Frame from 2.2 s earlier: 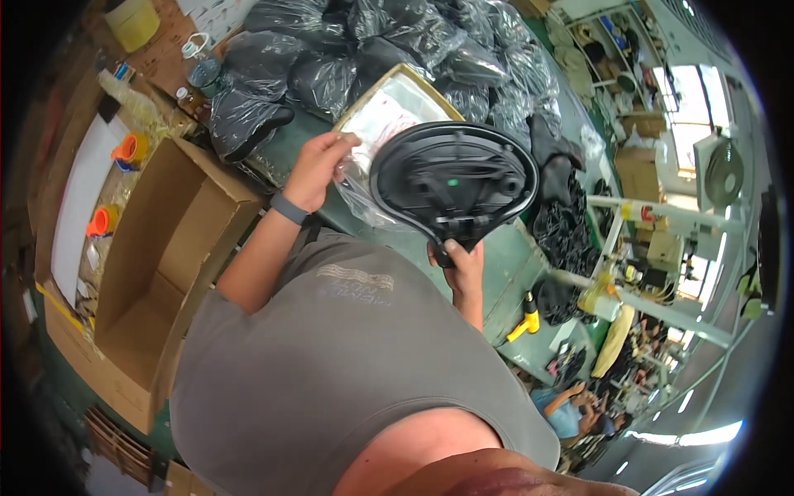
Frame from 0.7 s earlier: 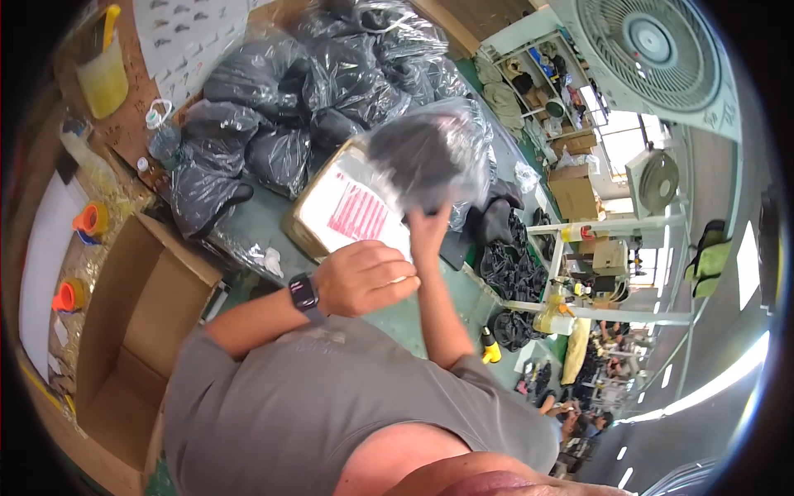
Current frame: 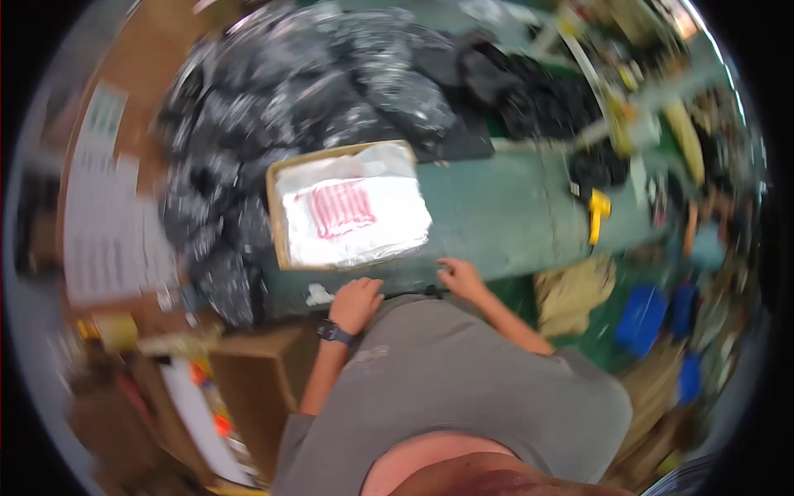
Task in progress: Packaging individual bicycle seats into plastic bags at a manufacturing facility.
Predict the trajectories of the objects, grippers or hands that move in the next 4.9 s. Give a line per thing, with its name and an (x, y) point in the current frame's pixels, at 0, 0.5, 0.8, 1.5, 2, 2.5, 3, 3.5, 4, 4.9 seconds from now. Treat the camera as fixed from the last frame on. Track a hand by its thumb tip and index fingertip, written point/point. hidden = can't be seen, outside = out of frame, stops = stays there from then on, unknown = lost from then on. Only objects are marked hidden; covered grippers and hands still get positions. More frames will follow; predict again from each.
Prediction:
black bicycle seat: (591, 169) (591, 169) (598, 173) (536, 191) (492, 224) stops
black bicycle seat: hidden (611, 173) (611, 173) (611, 173) (611, 173) (611, 173) (611, 173) (611, 173) (610, 171) (544, 206)
yellow heat gun: (598, 208) (598, 208) (598, 208) (598, 208) (598, 208) (594, 215) (598, 214) (640, 226) (644, 217) (644, 217)
left hand: (381, 298)/(380, 285) (467, 259)/(475, 242) (460, 255)/(459, 238) (457, 278)/(454, 260) (455, 322)/(456, 308) (475, 330)/(470, 318) (565, 262)/(562, 246) stops
right hand: (439, 274)/(439, 262) (522, 236)/(527, 226) (581, 181)/(590, 169) (536, 187)/(537, 178) (529, 263)/(530, 250) (579, 242)/(590, 240) (584, 242)/(589, 245) (621, 229)/(626, 239) (608, 175)/(613, 186) (616, 136)/(620, 126)

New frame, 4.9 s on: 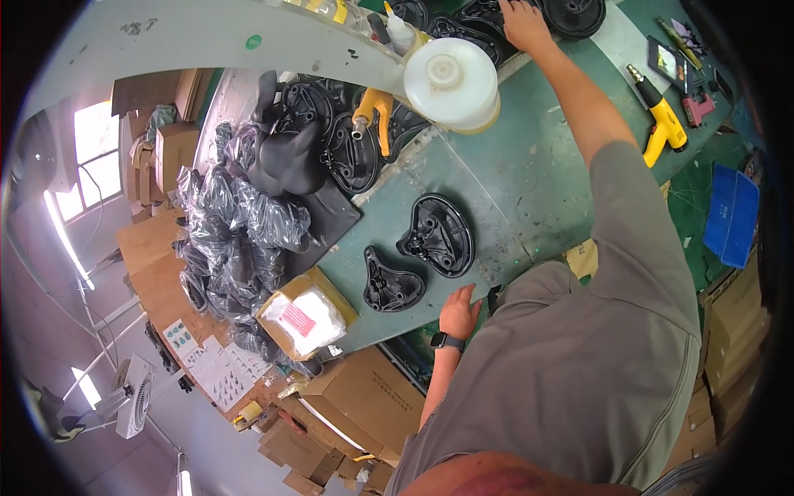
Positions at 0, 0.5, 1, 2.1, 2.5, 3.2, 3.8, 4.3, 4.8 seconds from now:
black bicycle seat: (438, 234) (437, 230) (437, 253) (443, 265) stops
black bicycle seat: (486, 25) (552, 86) (509, 229) stops
black bicycle seat: (573, 15) (573, 15) (573, 15) (573, 15) (561, 27) (588, 155) stops
black bicycle seat: hidden hidden hidden hidden (425, 184) (422, 234) (462, 362) (476, 461) (399, 434)
left hand: (481, 302)/(474, 282) (462, 251)/(439, 226) (453, 270)/(438, 259) (402, 140)/(394, 128) (428, 205)/(410, 195) (435, 260)/(417, 257) (496, 426)/(472, 410) outside/(438, 480) (384, 460)/(382, 451)
right hand: (514, 19)/outside (533, 108)/(540, 67) (502, 98)/(505, 83) (546, 91)/(554, 71) (563, 45)/(555, 18) (548, 205)/(545, 164) (514, 346)/(496, 332) (480, 425)/(466, 427) (425, 415)/(408, 409)

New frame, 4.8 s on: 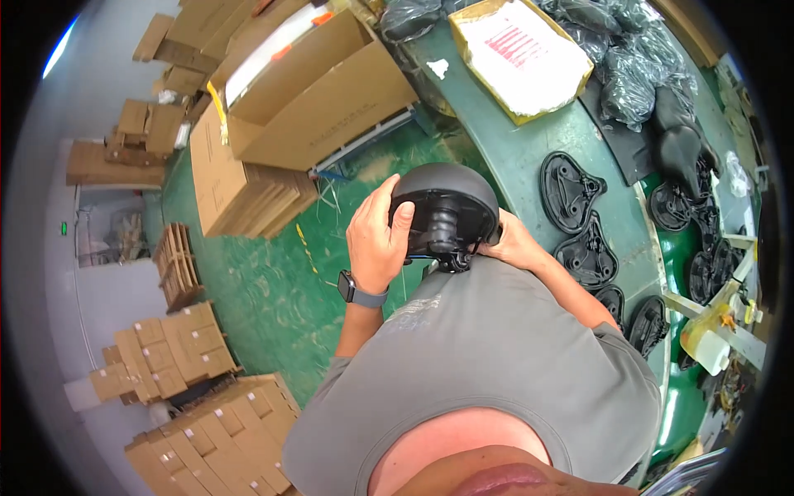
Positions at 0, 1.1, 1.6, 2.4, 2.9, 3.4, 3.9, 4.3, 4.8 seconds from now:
black bicycle seat: (443, 213) (539, 183) (572, 79) (543, 24) (522, 29) (561, 46) outside hidden hidden
clear plastic bag: hidden hidden (524, 68) (489, 26) outside outside outside hidden hidden
left hand: (414, 202)/(395, 178) (556, 95)/(553, 98) (544, 80)/(546, 87) (485, 15)/(489, 21) (534, 7)/(537, 6) (515, 6)/(514, 2) outside (482, 49)/(489, 48) (539, 102)/(532, 95)
right hand: (472, 251)/(468, 217) (511, 193)/(504, 198) (552, 95)/(553, 100) (525, 47)/(530, 49) (516, 60)/(535, 46) (534, 61)/(559, 65) outside (499, 51)/(507, 44) (559, 216)/(566, 226)

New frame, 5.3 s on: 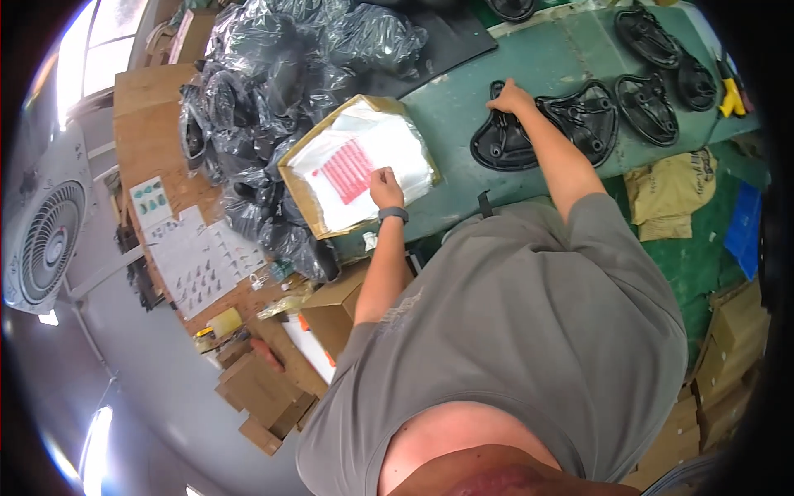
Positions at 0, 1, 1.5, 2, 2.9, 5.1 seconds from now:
black bicycle seat: (504, 136) (501, 146) (354, 171) (327, 218) (300, 205) hidden
clear plastic bag: hidden hidden (341, 211) (309, 245) (247, 242) hidden
left hand: (388, 165)/(389, 169) (384, 170)/(385, 164) (329, 228)/(331, 222) (293, 242)/(299, 236) (272, 256)/(261, 253) (405, 153)/(401, 159)
right hand: (489, 104)/(511, 83) (519, 177)/(525, 165) (390, 194)/(383, 191) (370, 231)/(341, 204) (334, 228)/(332, 199) (543, 107)/(544, 81)

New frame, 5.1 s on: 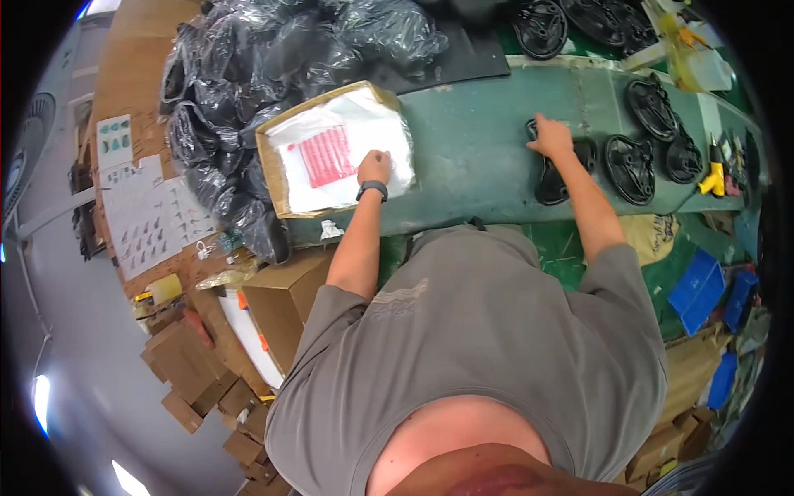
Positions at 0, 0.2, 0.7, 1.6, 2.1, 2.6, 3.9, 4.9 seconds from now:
black bicycle seat: (562, 167) (541, 162) (541, 183) (289, 182) (322, 186) (400, 151) hidden hidden
black bicycle seat: (629, 169) (629, 169) (629, 169) (629, 169) (629, 169) (629, 169) (634, 171) (461, 175)
clear plastic bag: hidden hidden hidden (308, 206) (312, 216) (399, 127) hidden hidden
left hand: (389, 151)/(382, 156) (381, 150)/(378, 157) (371, 139)/(378, 149) (285, 214)/(287, 210) (287, 169)/(298, 158) (389, 187)/(368, 167) (380, 200)/(383, 182) (387, 146)/(379, 149)
right hand: (535, 143)/(543, 120) (561, 141)/(577, 139) (537, 193)/(530, 203) (341, 189)/(341, 187) (381, 215)/(384, 165) (415, 186)/(435, 145) (618, 156)/(645, 157) (468, 184)/(458, 190)

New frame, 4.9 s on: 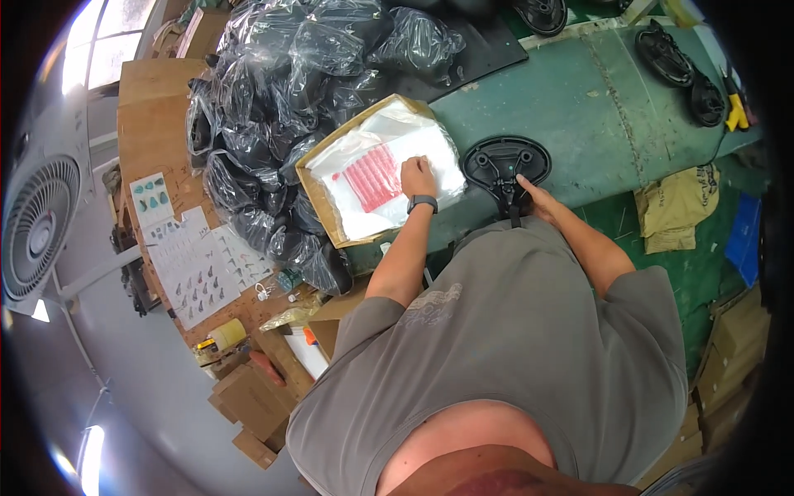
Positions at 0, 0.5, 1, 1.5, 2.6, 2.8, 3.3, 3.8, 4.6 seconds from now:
black bicycle seat: (506, 170) (504, 158) (344, 203) (302, 213) (318, 270) (303, 245) (285, 260) (314, 226) hidden
clear plastic bag: hidden hidden (388, 216) (341, 242) (297, 298) (258, 284) (264, 298) (286, 227) hidden
left hand: (428, 158)/(421, 163) (416, 155)/(417, 152) (393, 208)/(399, 203) (326, 250)/(327, 238) (252, 261)/(254, 255) (235, 264)/(241, 259) (269, 282)/(267, 282) (319, 248)/(307, 246) (360, 264)/(345, 252)
right hand: (516, 177)/(508, 186) (523, 179)/(516, 178) (399, 188)/(393, 196) (368, 217)/(362, 205) (384, 268)/(339, 237) (372, 252)/(342, 217) (350, 259)/(336, 244) (372, 233)/(366, 212) (373, 139)/(351, 126)

